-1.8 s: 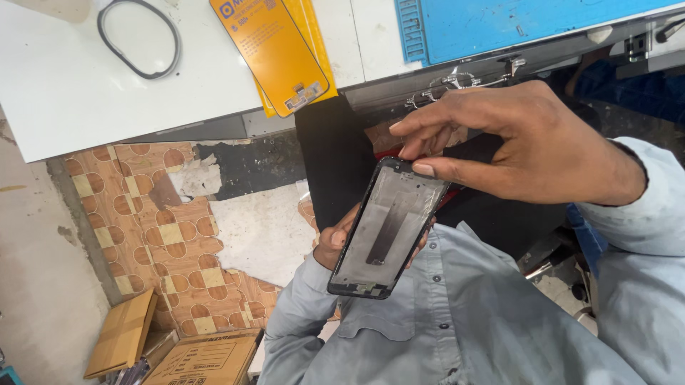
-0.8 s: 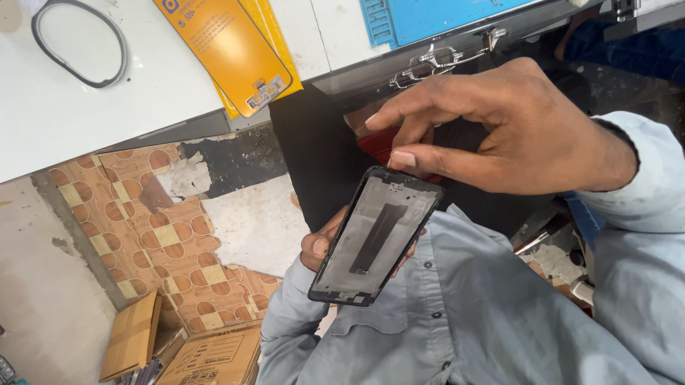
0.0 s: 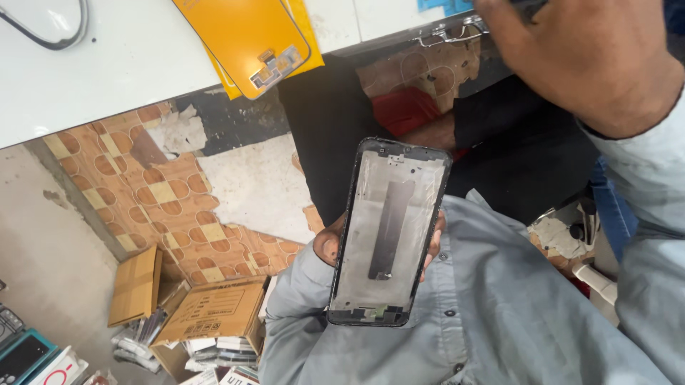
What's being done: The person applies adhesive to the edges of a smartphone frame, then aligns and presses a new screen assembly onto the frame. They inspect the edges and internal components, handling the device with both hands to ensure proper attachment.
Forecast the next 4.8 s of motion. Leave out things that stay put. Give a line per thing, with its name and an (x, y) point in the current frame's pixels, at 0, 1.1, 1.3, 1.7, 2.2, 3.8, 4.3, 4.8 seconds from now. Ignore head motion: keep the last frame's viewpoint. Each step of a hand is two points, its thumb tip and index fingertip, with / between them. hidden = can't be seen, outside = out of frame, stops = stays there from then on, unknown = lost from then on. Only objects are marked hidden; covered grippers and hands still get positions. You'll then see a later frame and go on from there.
black smartphone frame: (390, 231) (398, 207) (398, 205) (400, 204) (401, 217) (373, 189) (359, 209) (332, 225)
left hand: (334, 252)/(425, 209) (359, 239)/(420, 177) (358, 234)/(424, 179) (351, 225)/(436, 179) (344, 235)/(441, 193) (328, 210)/(413, 160) (323, 258)/(401, 196) (291, 252)/(366, 177)
right hand: (494, 16)/outside (402, 150)/(388, 121) (399, 151)/(386, 121) (420, 117)/(414, 81) (436, 126)/(437, 99) (427, 321)/(408, 251) (506, 380)/(489, 344) outside

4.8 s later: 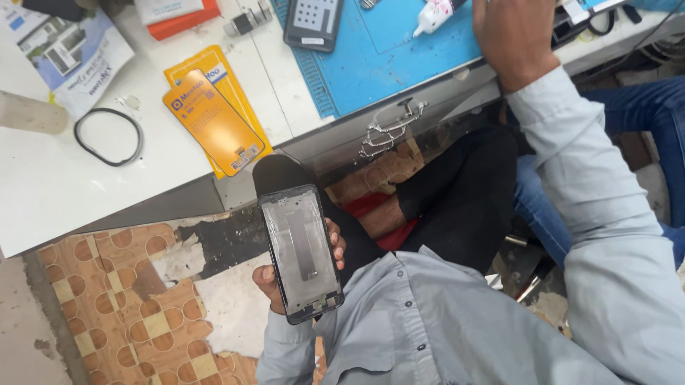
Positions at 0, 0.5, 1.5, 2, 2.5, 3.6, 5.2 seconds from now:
black smartphone frame: (301, 252) (302, 250) (341, 265) (340, 263) (342, 262) (345, 261) (272, 247)
black, white and pink glue tube: (441, 11) (419, 28) (405, 184) (401, 189) (396, 189) (394, 189) outside
left hand: (268, 270)/(325, 218) (269, 268)/(326, 215) (303, 286)/(363, 231) (304, 281)/(364, 229) (304, 280)/(369, 233) (308, 278)/(373, 234) (239, 279)/(296, 209)
right hand: (484, 1)/outside (440, 27)/outside (406, 188)/(409, 159) (399, 197)/(404, 167) (396, 193)/(399, 167) (393, 192)/(400, 167) outside

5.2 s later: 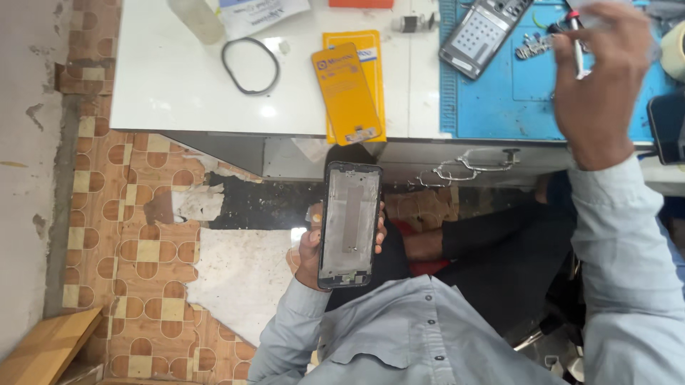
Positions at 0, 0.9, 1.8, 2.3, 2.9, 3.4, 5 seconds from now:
black smartphone frame: (349, 225) (273, 210) (299, 222) (313, 222) (323, 227) (325, 233) (397, 235)
black, white and pink glue tube: (579, 48) hidden hidden hidden hidden (516, 91) (621, 121)
left hand: (316, 238)/(377, 203) (231, 218)/(310, 189) (280, 255)/(327, 212) (290, 249)/(338, 209) (285, 244)/(342, 197) (286, 246)/(357, 216) (370, 236)/(422, 220)
right hand: (547, 50)/(559, 37) (252, 20)/(271, 25) (297, 190)/(274, 175) (315, 190)/(291, 172) (344, 152)/(332, 137) (424, 91)/(420, 102) (597, 121)/(614, 114)

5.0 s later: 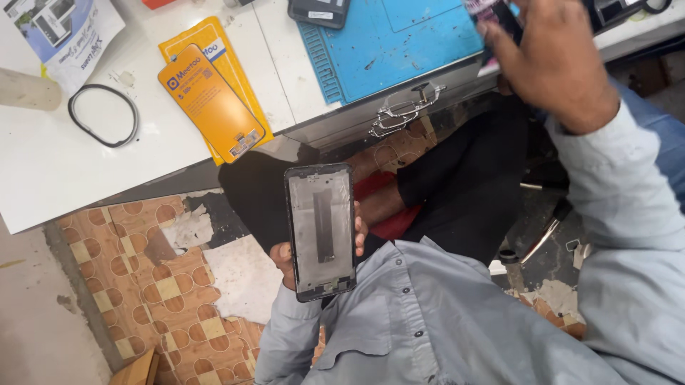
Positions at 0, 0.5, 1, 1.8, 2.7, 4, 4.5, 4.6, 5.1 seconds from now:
black smartphone frame: (322, 231) (311, 235) (332, 231) (373, 248) (374, 250) (374, 252) (369, 254) (364, 253) (325, 245)
black, white and pink glue tube: (492, 24) (485, 24) (478, 25) (453, 135) (450, 140) (443, 144) (426, 142) (428, 120) (451, 15)
left hand: (286, 249)/(350, 200) (280, 255)/(341, 201) (296, 252)/(363, 207) (331, 262)/(402, 225) (331, 266)/(401, 226) (334, 266)/(399, 225) (328, 269)/(396, 229) (324, 269)/(392, 226) (290, 266)/(355, 214)

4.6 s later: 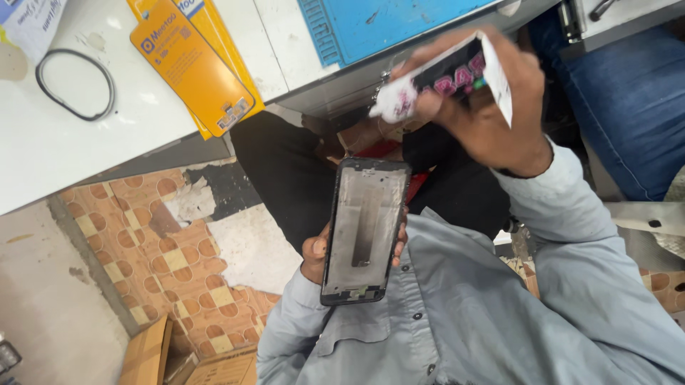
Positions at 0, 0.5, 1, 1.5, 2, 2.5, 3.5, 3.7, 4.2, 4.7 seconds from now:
black smartphone frame: (365, 230) (324, 222) (226, 237) (200, 245) (197, 215) (199, 193) (202, 202) (201, 206) (197, 216) (195, 207)
black, white and pink glue tube: (439, 81) outside outside outside outside stops
replacement screen with yellow film: (193, 68) (193, 68) (193, 68) (193, 68) (193, 68) (193, 68) (193, 68) (193, 68) (198, 59) (226, 85)
left hand: (322, 247)/(395, 201) (286, 245)/(356, 188) (200, 269)/(245, 193) (176, 276)/(214, 199) (172, 243)/(210, 178) (175, 218)/(223, 159) (179, 227)/(220, 162) (180, 232)/(221, 167) (175, 244)/(216, 177) (175, 238)/(217, 169)
right hand: (415, 92)/(434, 58) outside outside outside (303, 36)/(296, 33) (247, 117)/(189, 66) (245, 125)/(181, 79) (226, 123)/(170, 52) (251, 127)/(186, 40) (282, 145)/(232, 76)

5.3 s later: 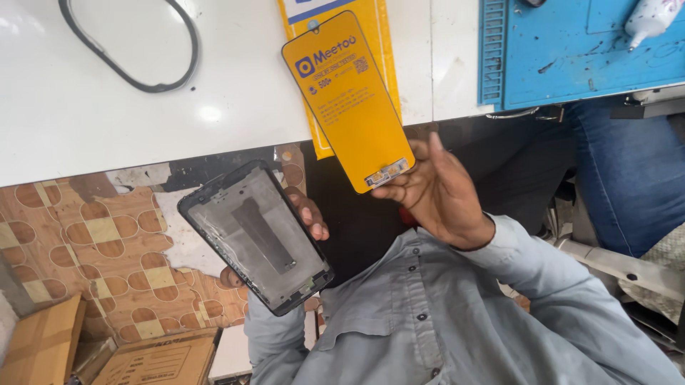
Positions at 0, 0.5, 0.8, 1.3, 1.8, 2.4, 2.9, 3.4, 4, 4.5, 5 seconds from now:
black smartphone frame: (256, 236) (261, 237) (261, 233) (278, 253) (383, 289) (552, 293) (572, 326) (582, 376) (562, 350) (556, 350) (565, 364)
replacement screen with yellow film: (349, 103) (354, 134) (358, 135) (409, 196) (509, 259) outside (677, 269) (583, 210) (569, 192) (577, 186) (590, 185)
left hand: (239, 283)/(293, 200) (236, 281)/(290, 197) (235, 280)/(290, 193) (252, 300)/(301, 200) (368, 345)/(406, 227) (574, 371)/(536, 236) outside/(550, 260) outside/(574, 295) outside/(589, 320) outside/(584, 316) outside/(596, 323)
right hand: (438, 139)/(392, 145) (421, 144)/(361, 155) (422, 142)/(361, 154) (486, 221)/(400, 202) (577, 292)/(488, 257) outside (664, 376)/outside (666, 309)/(571, 216) (652, 279)/(556, 194) (654, 274)/(564, 190) (649, 275)/(578, 189)

